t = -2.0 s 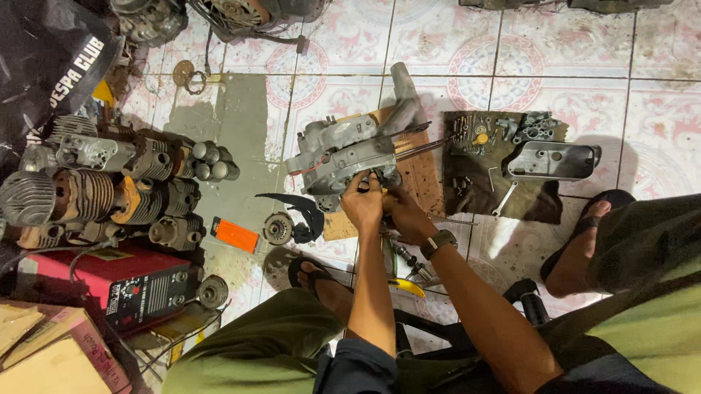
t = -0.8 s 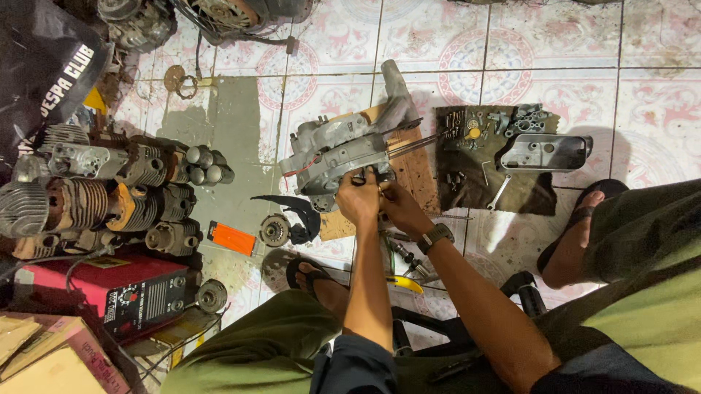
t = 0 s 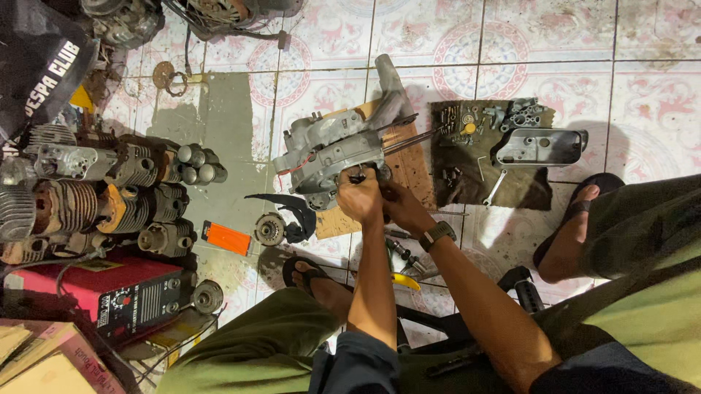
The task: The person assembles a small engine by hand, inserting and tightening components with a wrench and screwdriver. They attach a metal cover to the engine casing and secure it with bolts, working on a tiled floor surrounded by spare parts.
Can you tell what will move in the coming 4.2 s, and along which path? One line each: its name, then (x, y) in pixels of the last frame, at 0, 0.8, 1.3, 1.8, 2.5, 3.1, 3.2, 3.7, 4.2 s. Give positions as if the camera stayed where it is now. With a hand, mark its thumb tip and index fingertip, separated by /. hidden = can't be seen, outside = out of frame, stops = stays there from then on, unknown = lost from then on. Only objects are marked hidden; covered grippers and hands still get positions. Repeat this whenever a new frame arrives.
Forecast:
yellow-handled screwdriver: hidden hidden (462, 210) (445, 212) (393, 174) (388, 156) (386, 153) (381, 157) (391, 169)
left hand: (365, 178)/(360, 179) (439, 181)/(432, 182) (446, 188)/(446, 191) (407, 207)/(412, 211) (332, 183)/(357, 190) (339, 167)/(350, 181) (338, 168)/(352, 181) (335, 168)/(349, 177) (341, 169)/(355, 186)
right hand: (371, 199)/(369, 195) (431, 207)/(429, 201) (465, 202)/(469, 204) (452, 199)/(456, 195) (387, 186)/(393, 171) (383, 168)/(388, 159) (378, 171)/(386, 158) (376, 168)/(384, 160) (387, 181)/(395, 170)

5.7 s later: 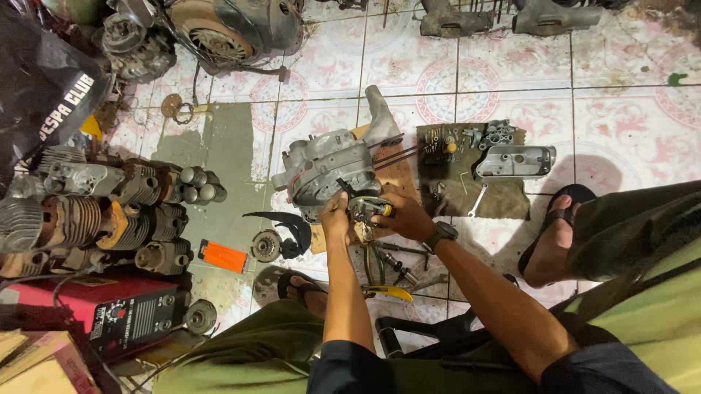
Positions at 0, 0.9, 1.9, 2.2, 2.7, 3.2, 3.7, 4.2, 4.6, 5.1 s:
round stator plate with coils and wires: (367, 212) (449, 234) (441, 183) (423, 176) (408, 174) (402, 177) (404, 177) (402, 183) stops
yellow-handled screwdriver: (379, 208) (459, 214) (465, 182) (443, 173) (423, 170) (419, 172) (424, 176) (443, 167) (450, 200) (458, 237)
left hand: (346, 195)/(343, 196) (427, 216)/(425, 217) (425, 204)/(419, 198) (408, 205)/(404, 201) (391, 210)/(392, 204) (386, 212)/(387, 205) (385, 204)/(388, 201) (392, 198)/(399, 199) (360, 213)/(386, 212) (356, 208)/(392, 204)
right hand: (373, 221)/(376, 204) (454, 236)/(461, 226) (451, 188)/(456, 192) (431, 192)/(428, 182) (409, 172)/(423, 170) (403, 171)/(416, 170) (418, 179)/(424, 176) (437, 174)/(445, 180) (448, 244)/(459, 239) (424, 189)/(425, 179)

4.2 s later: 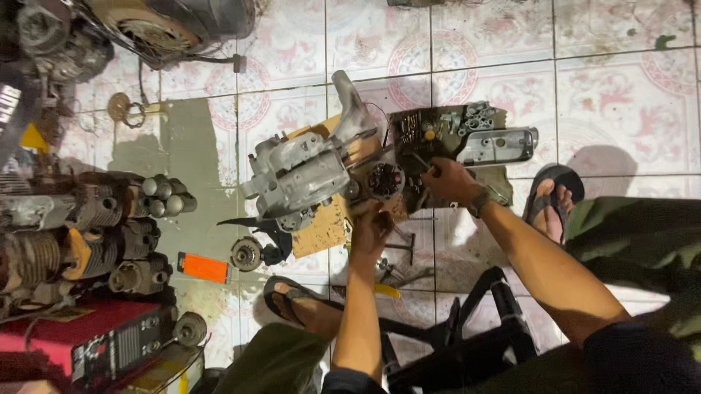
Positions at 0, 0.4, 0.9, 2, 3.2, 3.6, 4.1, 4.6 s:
yellow-handled screwdriver: (427, 166) (437, 199) (447, 234) stops
left hand: (375, 208)/(382, 208) (341, 229)/(370, 223) (334, 236)/(374, 224) (320, 244)/(354, 230) (311, 248)/(343, 266) (327, 249)/(352, 257) (337, 245)/(352, 240) (346, 240)/(360, 236)
right hand: (421, 177)/(431, 181) (437, 244)/(448, 237) (406, 210)/(408, 197) (414, 221)/(406, 216) (441, 189)/(436, 185) (473, 241)/(484, 244) (492, 180)/(489, 163) (491, 169)/(495, 182)

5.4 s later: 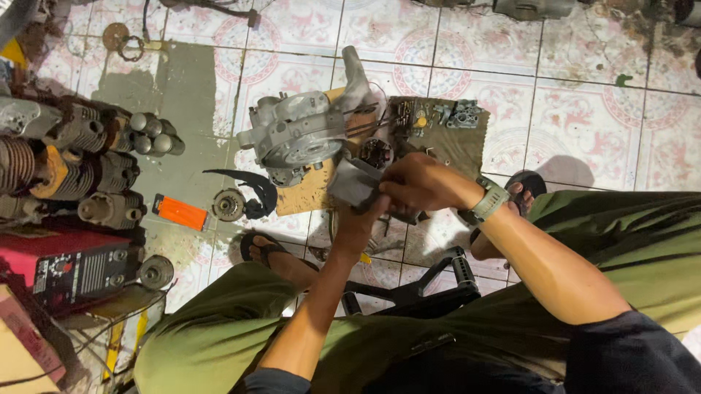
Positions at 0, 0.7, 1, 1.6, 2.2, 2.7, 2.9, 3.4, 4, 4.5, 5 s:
oblong grey metal carburetor box: (367, 188) (341, 171) (339, 168) (346, 170) (316, 177) (285, 188) (283, 185) (292, 179) (296, 178) (297, 182) (308, 181)
small silver wrench: (443, 169) (446, 165) (445, 166) (458, 129) (423, 134) (386, 198) (386, 205) (387, 212) (393, 209) (390, 203) (393, 188)
left hand: (393, 197)/(375, 183) (331, 199)/(333, 190) (322, 196)/(330, 191) (315, 178)/(335, 168) (289, 185)/(315, 149) (266, 201)/(286, 152) (267, 200)/(283, 149) (277, 190)/(280, 153) (294, 201)/(278, 167) (304, 201)/(285, 167) (309, 198)/(287, 173)
right hand: (381, 194)/(389, 207) (436, 173)/(442, 182) (434, 176)/(445, 186) (446, 132)/(451, 147) (432, 151)/(420, 150) (375, 198)/(379, 210) (376, 208)/(373, 217) (374, 206)/(362, 210) (376, 207)/(356, 198) (385, 204)/(363, 186) (387, 203)/(371, 197)

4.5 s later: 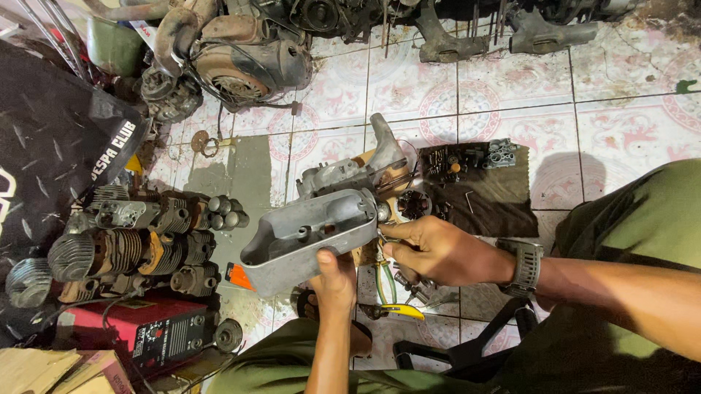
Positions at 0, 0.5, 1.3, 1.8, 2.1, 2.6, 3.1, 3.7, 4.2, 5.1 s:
oblong grey metal carburetor box: (310, 241) (319, 239) (310, 238) (302, 238) (308, 236) (286, 241) (293, 239) (295, 240) (299, 241) (307, 241)
small silver wrench: (399, 252) (400, 237) (391, 238) (379, 243) (387, 230) (384, 250) (393, 258) (397, 259) stops
left hand: (326, 256)/(311, 227) (332, 253)/(314, 232) (317, 245)/(306, 235) (291, 244)/(309, 225) (293, 246)/(318, 224) (273, 248)/(291, 216) (299, 260)/(295, 231) (301, 262)/(296, 232) (306, 258)/(302, 220) (326, 258)/(308, 227)
right hand: (392, 253)/(374, 238) (395, 252)/(383, 247) (390, 247)/(373, 228) (376, 257)/(377, 244) (374, 237)/(379, 220) (370, 252)/(371, 268) (380, 256)/(373, 256) stops

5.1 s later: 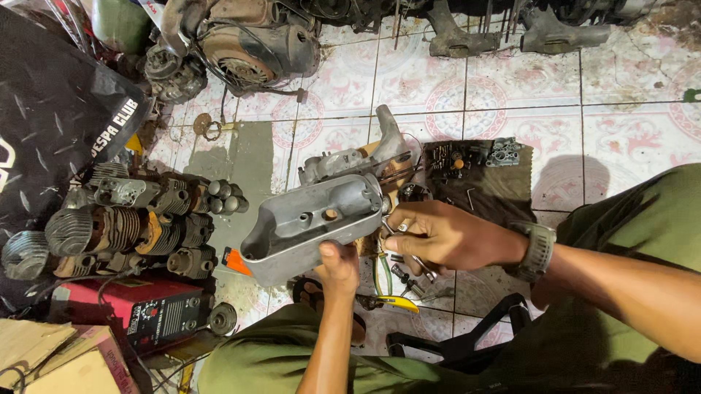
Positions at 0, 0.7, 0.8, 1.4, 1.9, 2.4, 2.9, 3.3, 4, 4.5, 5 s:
oblong grey metal carburetor box: (312, 228) (306, 227) (302, 227) (362, 204) (389, 252) (375, 249) (373, 243) (371, 241) (394, 250) (379, 246) (375, 245)
small silver wrench: (406, 247) (399, 219) (404, 193) (420, 158) (401, 192) (425, 191) (415, 226) (410, 234) (418, 170) (414, 226) (406, 235)
left hand: (331, 245)/(313, 215) (300, 236)/(311, 207) (296, 239)/(306, 211) (411, 262)/(403, 281) (422, 280)/(359, 202) (394, 247)/(340, 221) (392, 241)/(332, 222) (398, 245)/(333, 228) (405, 263)/(365, 222) (393, 242)/(340, 227) (396, 246)/(338, 229)
right hand: (389, 245)/(384, 244) (391, 232)/(393, 233) (397, 214)/(394, 215) (413, 186)/(427, 192) (398, 223)/(399, 217) (417, 204)/(408, 197) (405, 240)/(399, 224) (401, 251)/(393, 229) (418, 168)/(409, 186) (404, 239)/(405, 223) (400, 252)/(391, 230)

